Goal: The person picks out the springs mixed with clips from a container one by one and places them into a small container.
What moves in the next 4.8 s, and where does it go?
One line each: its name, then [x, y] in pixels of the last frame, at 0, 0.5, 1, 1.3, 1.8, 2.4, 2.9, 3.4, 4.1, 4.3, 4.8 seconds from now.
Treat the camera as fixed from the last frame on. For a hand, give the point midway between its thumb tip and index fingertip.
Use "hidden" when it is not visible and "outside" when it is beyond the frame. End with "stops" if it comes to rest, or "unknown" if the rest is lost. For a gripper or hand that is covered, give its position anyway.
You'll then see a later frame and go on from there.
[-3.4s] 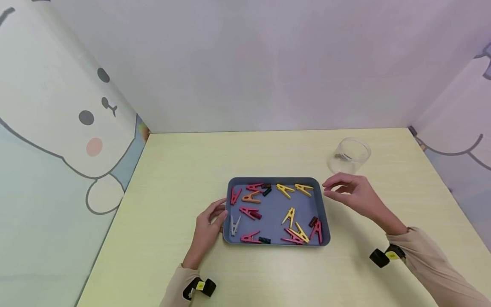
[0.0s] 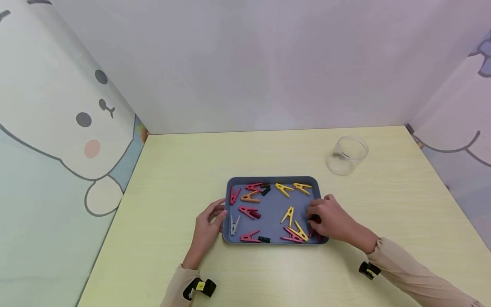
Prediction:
brown coil spring: [313, 218] [313, 211] [317, 202] [321, 197] [329, 188] [339, 177] [343, 173] [347, 167] [353, 155] [353, 152] [353, 149]
right hand: [309, 225] [312, 219] [320, 212] [325, 208] [336, 198] [345, 186] [349, 181] [353, 174] [358, 163] [358, 159] [358, 155]

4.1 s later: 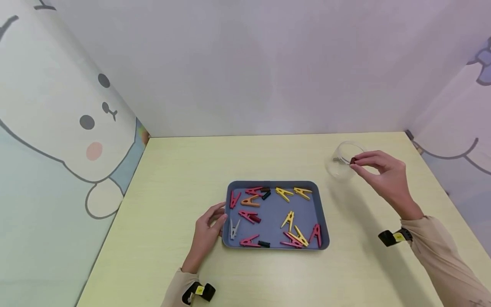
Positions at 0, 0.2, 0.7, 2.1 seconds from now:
brown coil spring: [353, 160] [353, 158] [354, 154] [336, 176]
right hand: [358, 169] [358, 165] [358, 161] [352, 155]

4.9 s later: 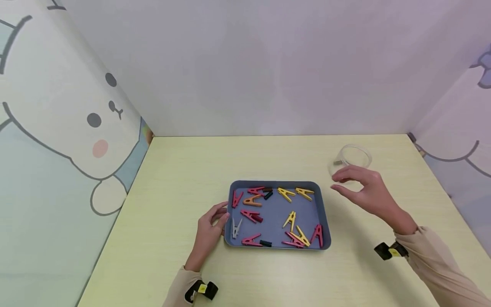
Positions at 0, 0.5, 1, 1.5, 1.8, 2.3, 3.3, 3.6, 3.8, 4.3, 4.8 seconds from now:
right hand: [336, 187] [331, 192] [322, 198] [316, 202] [313, 205] [309, 207] [296, 219] [294, 223] [290, 227] [283, 232] [279, 238]

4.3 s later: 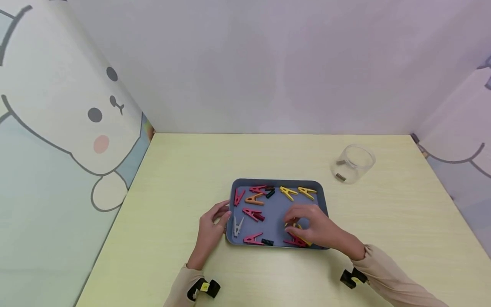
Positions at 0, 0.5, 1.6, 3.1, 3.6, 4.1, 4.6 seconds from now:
dark green coil spring: [268, 242] [268, 242] [266, 241] [272, 237] [273, 234] [276, 232] [284, 226]
right hand: [286, 232] [281, 237] [266, 245] [277, 240] [274, 238] [279, 237] [287, 231]

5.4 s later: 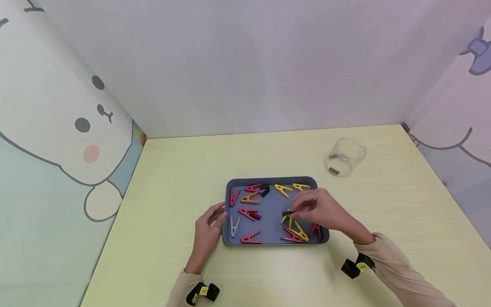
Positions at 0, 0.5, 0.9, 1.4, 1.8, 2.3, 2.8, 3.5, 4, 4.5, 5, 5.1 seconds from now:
dark green coil spring: [288, 213] [295, 205] [300, 200] [306, 195] [313, 187] [320, 181] [326, 175] [335, 168] [341, 162] [344, 156] [348, 151] [349, 150]
right hand: [294, 218] [302, 209] [308, 204] [315, 198] [322, 191] [330, 185] [335, 178] [345, 169] [350, 164] [355, 159] [359, 154] [359, 153]

